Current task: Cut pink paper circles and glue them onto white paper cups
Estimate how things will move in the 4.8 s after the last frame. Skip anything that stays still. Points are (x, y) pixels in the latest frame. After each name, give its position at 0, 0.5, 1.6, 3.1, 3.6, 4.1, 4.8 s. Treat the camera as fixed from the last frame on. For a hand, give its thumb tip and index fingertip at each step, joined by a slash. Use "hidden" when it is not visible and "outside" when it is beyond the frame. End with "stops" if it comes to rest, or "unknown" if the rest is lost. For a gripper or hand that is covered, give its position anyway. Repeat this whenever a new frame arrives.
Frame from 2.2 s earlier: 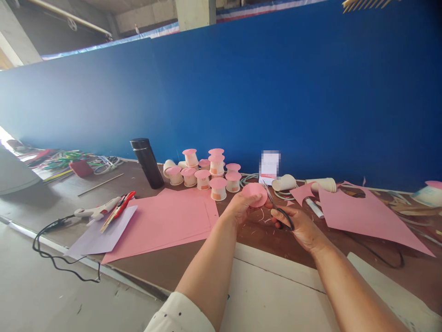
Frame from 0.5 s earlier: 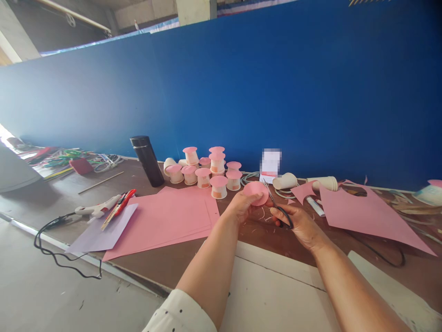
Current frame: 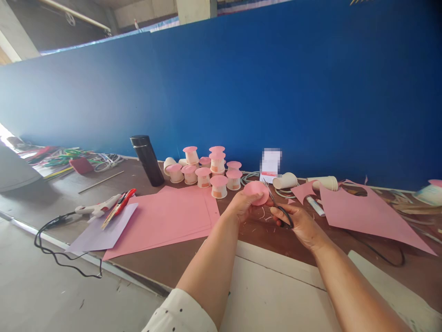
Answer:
left hand: (265, 192)/(265, 189) (265, 192)/(265, 189) (256, 189)/(255, 188) stops
right hand: (271, 208)/(267, 211) (271, 208)/(267, 212) (270, 210)/(271, 203) (270, 206)/(268, 205) stops

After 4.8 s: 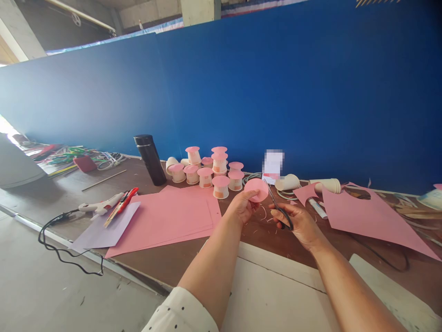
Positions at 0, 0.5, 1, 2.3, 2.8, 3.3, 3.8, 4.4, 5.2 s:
pink paper circle: (256, 190) (256, 189) (256, 190) (256, 190) (256, 191) (256, 191) (260, 195) (266, 206) (260, 199)
black-handled scissors: (278, 209) (278, 209) (277, 209) (278, 209) (279, 209) (279, 212) (279, 215) (273, 219) (271, 220)
left hand: (260, 190)/(257, 187) (259, 190)/(256, 187) (258, 189)/(256, 188) (259, 190)/(256, 189) (259, 190)/(256, 187) (258, 190)/(255, 187) (264, 192)/(260, 190) (267, 205)/(265, 207) (260, 199)/(260, 200)
right hand: (271, 209)/(269, 207) (271, 209)/(269, 208) (271, 210)/(268, 208) (270, 210)/(269, 209) (270, 209)/(270, 208) (269, 213)/(275, 208) (269, 215)/(285, 222) (265, 224)/(277, 225) (282, 214)/(284, 214)

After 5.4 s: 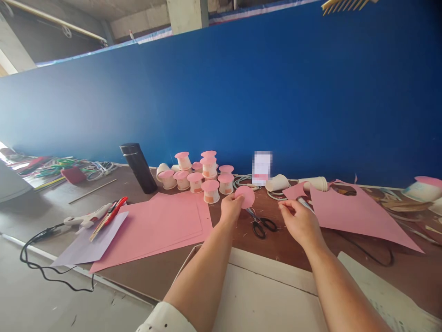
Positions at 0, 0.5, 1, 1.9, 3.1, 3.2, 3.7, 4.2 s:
pink paper circle: (244, 196) (241, 194) (241, 184) (240, 181) (245, 183) stops
black-handled scissors: (259, 221) (257, 219) (270, 201) (259, 217) (255, 211) stops
left hand: (244, 196)/(245, 196) (241, 195)/(238, 195) (238, 188)/(235, 189) (237, 186)/(233, 188) (244, 189)/(241, 192) stops
right hand: (282, 205)/(280, 206) (263, 226)/(262, 224) (272, 203)/(271, 202) (254, 214)/(253, 210) (248, 212)/(247, 208) stops

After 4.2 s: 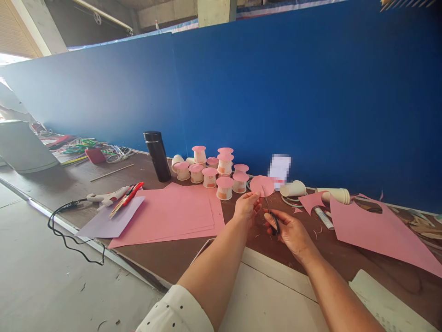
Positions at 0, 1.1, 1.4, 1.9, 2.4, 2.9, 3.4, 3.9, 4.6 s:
pink paper circle: (262, 186) (261, 187) (261, 187) (261, 188) (259, 187) (258, 186) (269, 194) (273, 203) (257, 186)
black-handled scissors: (271, 215) (270, 214) (271, 214) (271, 214) (270, 216) (284, 228) (281, 234) stops
white glue stick: (324, 218) (324, 218) (324, 218) (324, 218) (324, 218) (324, 218) (324, 218) (321, 217) (274, 221)
left hand: (260, 192)/(257, 194) (261, 192)/(258, 195) (261, 192)/(258, 195) (261, 192)/(258, 195) (258, 191)/(255, 194) (258, 191)/(254, 194) (266, 198)/(261, 200) (267, 207)/(266, 207) (254, 194)/(252, 194)
right hand: (264, 213)/(263, 211) (264, 213)/(262, 211) (263, 215)/(262, 212) (262, 216)/(262, 212) (263, 219)/(264, 213) (281, 233)/(288, 227) (297, 221)/(292, 216) (318, 219)/(320, 214) (272, 226)/(277, 225)

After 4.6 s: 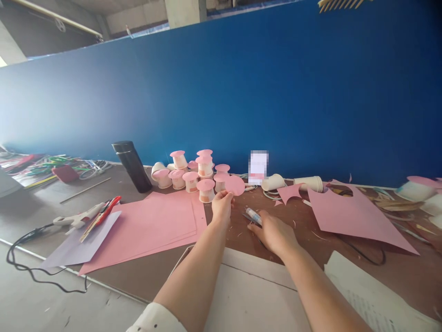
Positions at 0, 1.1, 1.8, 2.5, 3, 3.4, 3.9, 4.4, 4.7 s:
pink paper circle: (235, 185) (256, 235) (256, 235) (256, 235) (256, 235) (256, 235) (261, 235) (256, 224) (257, 224)
white glue stick: (254, 217) (265, 199) (272, 198) (278, 198) (274, 201) (277, 201) (272, 207) (270, 210) (269, 211)
left hand: (234, 193)/(232, 194) (260, 200)/(257, 200) (264, 200)/(259, 199) (254, 201)/(254, 207) (242, 219)/(246, 218) (249, 245)/(256, 228) (250, 246)/(252, 235) (255, 244)/(249, 228) (255, 244)/(250, 225)
right hand: (253, 222)/(258, 221) (265, 202)/(261, 202) (270, 197)/(269, 194) (274, 195)/(275, 196) (271, 196)/(269, 202) (273, 195)/(271, 201) (268, 200)/(267, 206) (265, 205)/(265, 210) (264, 205)/(264, 210)

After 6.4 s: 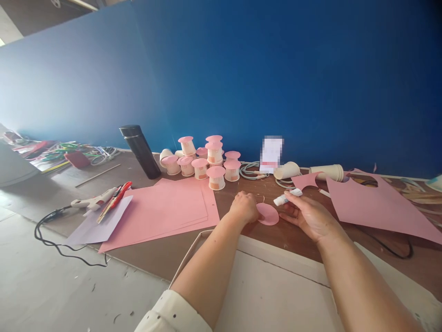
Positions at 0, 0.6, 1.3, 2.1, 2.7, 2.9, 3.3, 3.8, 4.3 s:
pink paper circle: (267, 214) (266, 189) (268, 190) (268, 191) (262, 186) (261, 186) (260, 188) (258, 186) (255, 180)
black-handled scissors: hidden hidden hidden hidden hidden (329, 221) (329, 221) (310, 214) (296, 198)
white glue stick: (288, 196) (294, 194) (288, 195) (288, 195) (287, 197) (280, 207) (273, 207) (247, 204) (247, 204)
left hand: (264, 221)/(253, 204) (261, 187)/(255, 189) (267, 192)/(262, 187) (267, 193)/(263, 187) (261, 190)/(257, 184) (260, 190)/(255, 185) (258, 191)/(255, 187) (256, 189)/(253, 185) (254, 180)/(249, 182)
right hand: (282, 192)/(284, 194) (289, 188)/(288, 189) (284, 190)/(280, 191) (287, 189)/(285, 190) (283, 192)/(281, 195) (274, 199)/(279, 210) (276, 201)/(280, 203) (314, 222)/(311, 213) (299, 200)/(298, 194)

